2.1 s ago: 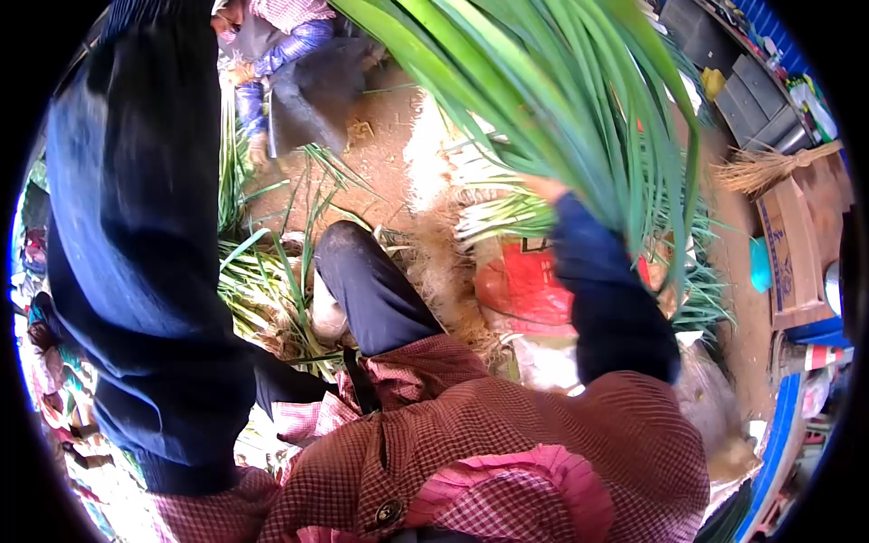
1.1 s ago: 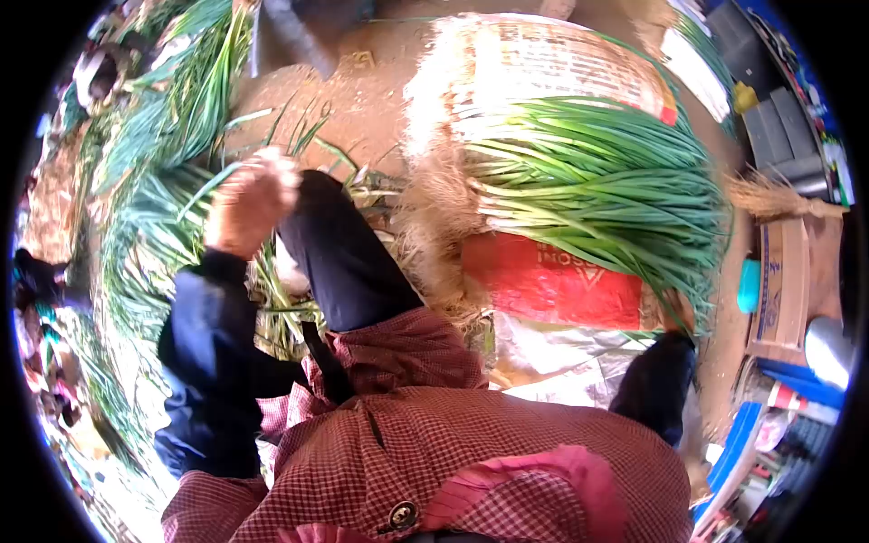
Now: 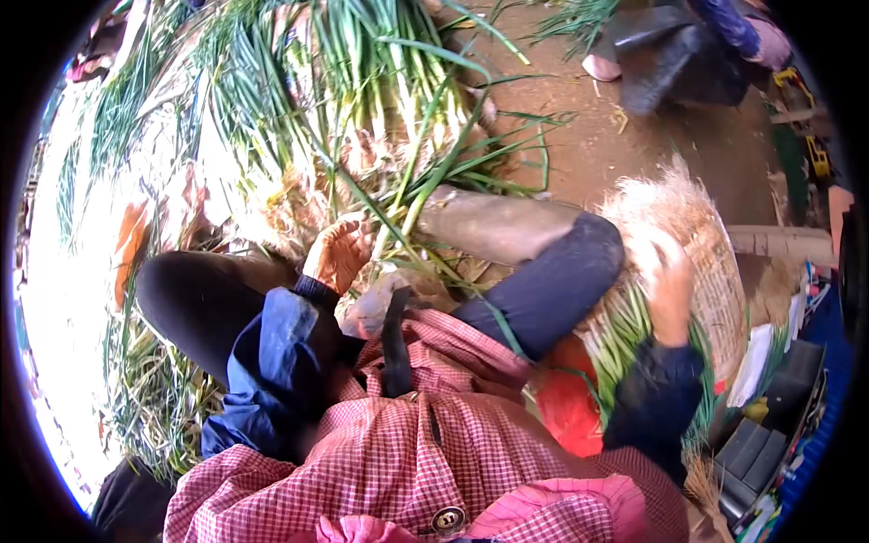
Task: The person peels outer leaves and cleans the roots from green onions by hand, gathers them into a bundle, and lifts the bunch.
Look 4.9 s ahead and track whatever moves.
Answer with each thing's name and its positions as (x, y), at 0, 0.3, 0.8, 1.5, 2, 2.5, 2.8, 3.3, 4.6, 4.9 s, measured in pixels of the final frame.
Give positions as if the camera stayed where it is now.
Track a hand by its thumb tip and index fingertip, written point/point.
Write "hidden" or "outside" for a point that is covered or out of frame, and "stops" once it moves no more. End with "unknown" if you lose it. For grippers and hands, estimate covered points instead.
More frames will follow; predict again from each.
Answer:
bunch of green onions with white stalks and roots: hidden hidden hidden hidden hidden hidden (261, 106) (268, 135) (255, 154) (256, 148)
handful of loose green onion leaves: (421, 190) (375, 192) (273, 244) (143, 345) hidden hidden hidden hidden hidden hidden
peeled outer onion leaves: hidden hidden hidden hidden hidden hidden hidden (278, 138) (319, 139) (312, 118)
left hand: (347, 223)/(355, 220) (323, 244)/(327, 237) (333, 255)/(323, 233) (164, 423)/(142, 406) (166, 294)/(149, 244) (148, 289)/(143, 271) (248, 209)/(248, 196) (284, 215)/(279, 205) (292, 212)/(286, 205) (294, 212)/(285, 194)
right hand: (621, 264)/(625, 247) (427, 196)/(405, 179) (333, 251)/(325, 237) (431, 186)/(451, 157) (235, 260)/(229, 246) (308, 171)/(315, 173) (289, 143)/(292, 147) (286, 170)/(286, 168) (320, 168)/(321, 173) (330, 148)/(316, 163)

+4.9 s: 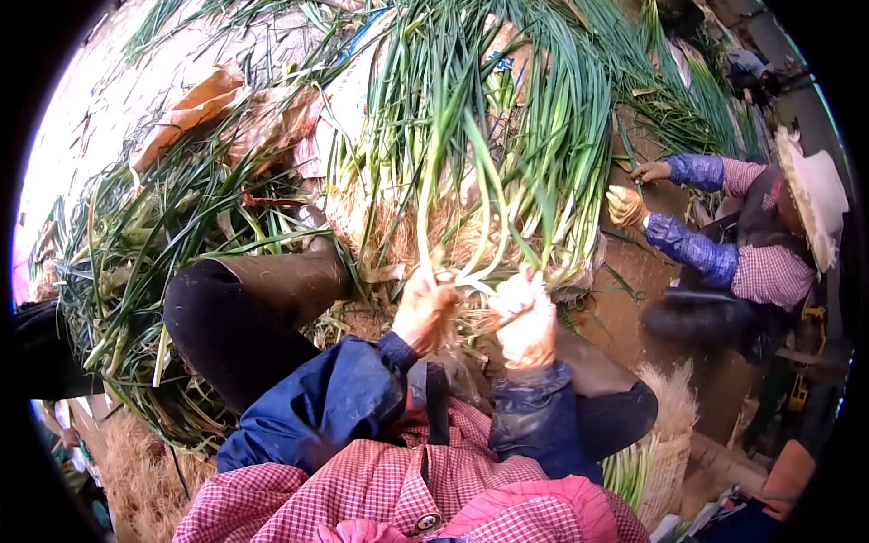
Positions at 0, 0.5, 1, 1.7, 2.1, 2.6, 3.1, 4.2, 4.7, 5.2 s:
bunch of green onions with white stalks and roots: (448, 183) (440, 184) (436, 188) (433, 179) (411, 173) (389, 172) (384, 179) (383, 118) (391, 133) (385, 188)
heap of unpeeled green onions: (401, 143) (401, 143) (401, 143) (401, 143) (401, 143) (401, 143) (401, 143) (426, 110) (482, 114) (482, 114)
peeled outer onion leaves: (540, 231) (509, 201) (488, 223) (524, 221) (553, 219) (497, 255) (69, 238) hidden hidden hidden
left hand: (448, 288)/(442, 254) (441, 287)/(444, 267) (439, 286)/(443, 273) (445, 273)/(451, 263) (427, 268)/(431, 268) (407, 258)/(420, 251) (380, 283)/(384, 271) (390, 161)/(393, 163) (419, 209)/(419, 207) (441, 291)/(433, 290)
right hand: (536, 273)/(515, 275) (487, 227)/(481, 230) (476, 249)/(473, 247) (502, 290)/(488, 290) (521, 269)/(509, 257) (488, 287)/(486, 285) (96, 297)/(107, 262) (416, 179)/(418, 181) (554, 217)/(548, 218) (469, 169)/(474, 176)

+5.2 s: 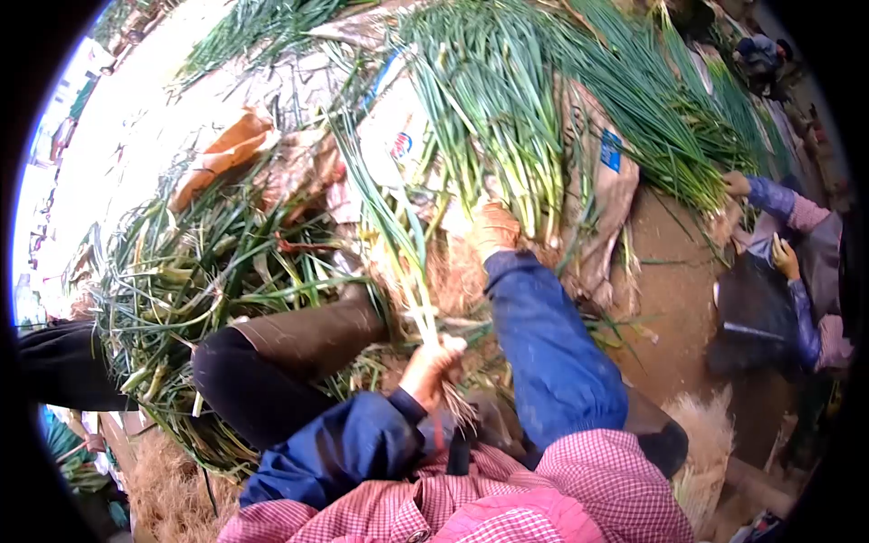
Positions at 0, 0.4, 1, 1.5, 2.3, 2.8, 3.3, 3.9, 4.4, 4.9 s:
bunch of green onions with white stalks and roots: (401, 244) (368, 235) (365, 237) (385, 243) (402, 249) (397, 252) (395, 243) (378, 243) (376, 256) (374, 256)
stripped green onion leaves: hidden hidden hidden (427, 239) (454, 235) (439, 220) (521, 309) (438, 259) stops
left hand: (459, 347)/(452, 345) (432, 309)/(417, 301) (431, 313)/(417, 305) (426, 314)/(420, 298) (432, 336)/(432, 325) (433, 340)/(427, 320) (407, 322)/(416, 317) (403, 324)/(412, 318) (424, 326)/(422, 313) (420, 336)/(418, 322)
right hand: (492, 214)/(497, 221) (463, 249)/(461, 246) (440, 253)/(439, 254) (432, 264)/(431, 266) (455, 282)/(456, 280) (440, 250)/(441, 247) (525, 369)/(542, 340) (418, 286)/(415, 287) (422, 284)/(422, 293) (434, 305)/(432, 301)

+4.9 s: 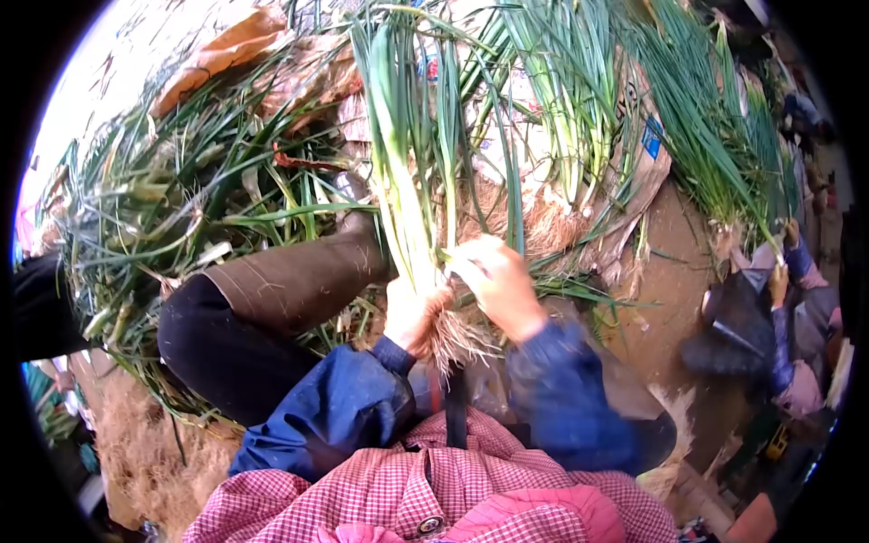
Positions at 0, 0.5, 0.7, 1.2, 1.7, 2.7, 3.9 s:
bunch of green onions with white stalks and roots: (407, 190) (424, 200) (427, 204) (447, 214) (441, 213) (443, 193) (437, 216)
stripped green onion leaves: (515, 210) (515, 210) (515, 245) (517, 186) (515, 274) (518, 249) (518, 249)
left hand: (451, 294)/(450, 276) (451, 316)/(457, 296) (454, 314)/(463, 292) (470, 325)/(475, 302) (471, 320)/(472, 301) (502, 303)/(494, 287) (463, 315)/(476, 304)
right hand: (473, 260)/(469, 254) (488, 228)/(470, 230) (509, 304)/(507, 303) (500, 238)/(495, 229) (534, 352)/(540, 341) (541, 231)/(551, 233) (504, 255)/(494, 249)

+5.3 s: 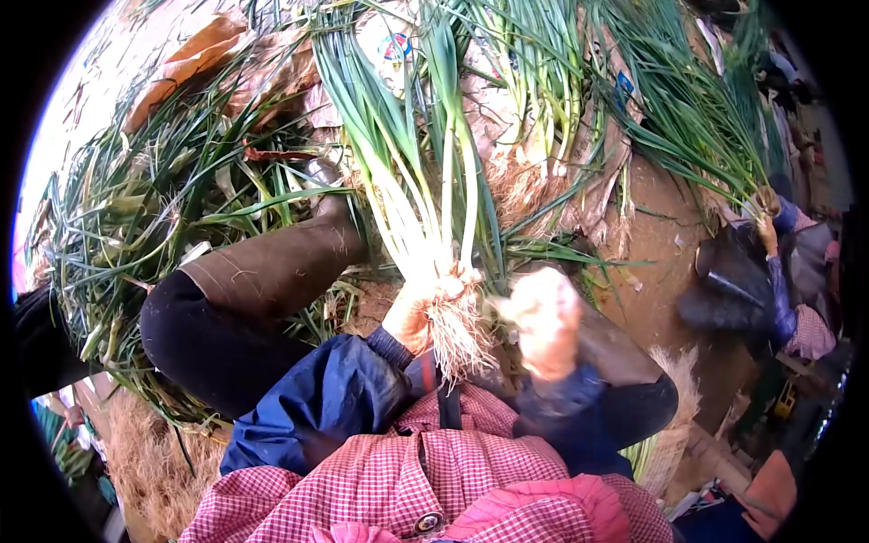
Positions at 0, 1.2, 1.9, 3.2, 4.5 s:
bunch of green onions with white stalks and roots: (414, 190) (417, 193) (410, 147) (414, 169) (414, 179)
left hand: (452, 287)/(459, 267) (448, 298)/(456, 276) (466, 268)/(468, 246) (463, 268)/(463, 258) (417, 340)/(453, 316)
right hand: (536, 284)/(520, 292) (469, 277)/(466, 248) (513, 144)/(516, 149) (470, 215)/(466, 216) (485, 276)/(490, 277)

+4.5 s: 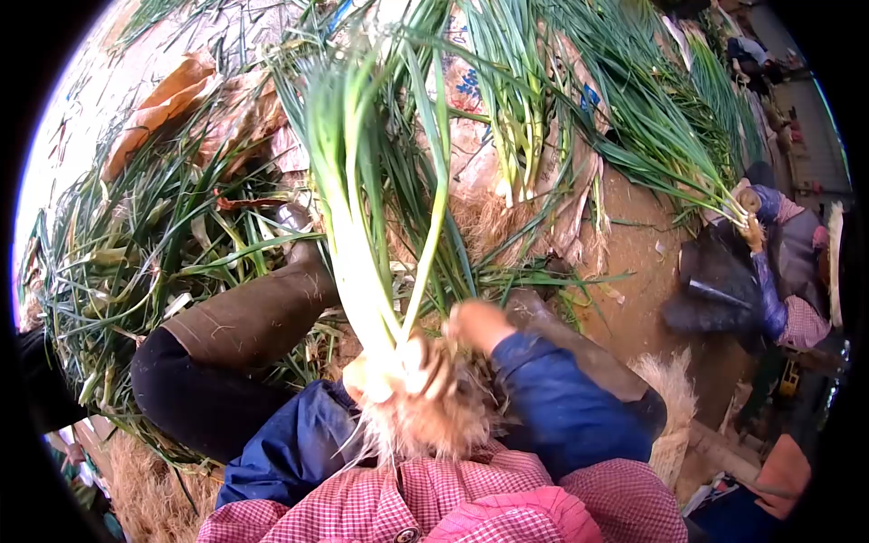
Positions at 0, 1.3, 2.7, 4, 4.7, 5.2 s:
bunch of green onions with white stalks and roots: (364, 238) (393, 230) (394, 235) (394, 246) (391, 250) (409, 243)
left hand: (380, 393)/(412, 368) (419, 341)/(440, 308) (437, 336)/(446, 318) (435, 343)/(446, 327) (435, 357)/(445, 330) (419, 358)/(445, 341)
right hand: (457, 312)/(462, 312) (520, 233)/(526, 235) (606, 317)/(586, 305) (503, 329)/(500, 322) (455, 316)/(457, 310) (470, 319)/(460, 281)

